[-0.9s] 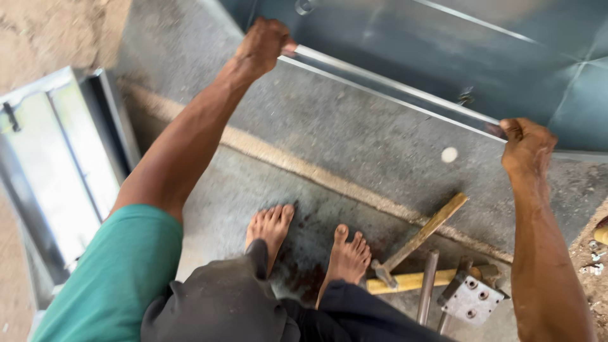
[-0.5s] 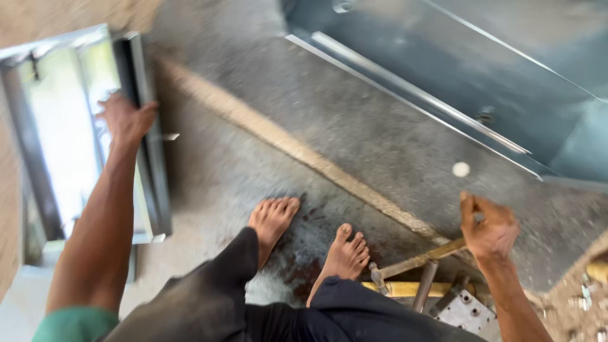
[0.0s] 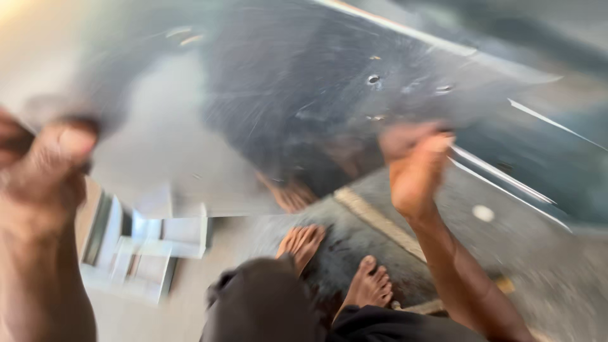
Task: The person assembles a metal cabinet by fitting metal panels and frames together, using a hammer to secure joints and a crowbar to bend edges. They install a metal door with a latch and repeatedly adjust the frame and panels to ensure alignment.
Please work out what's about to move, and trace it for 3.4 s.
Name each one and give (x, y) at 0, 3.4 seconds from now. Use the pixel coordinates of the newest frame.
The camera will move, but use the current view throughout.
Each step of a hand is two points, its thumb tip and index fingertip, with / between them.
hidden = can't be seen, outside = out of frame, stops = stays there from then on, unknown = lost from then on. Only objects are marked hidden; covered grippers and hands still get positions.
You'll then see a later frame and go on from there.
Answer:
right hand: (424, 136)/(404, 129) outside

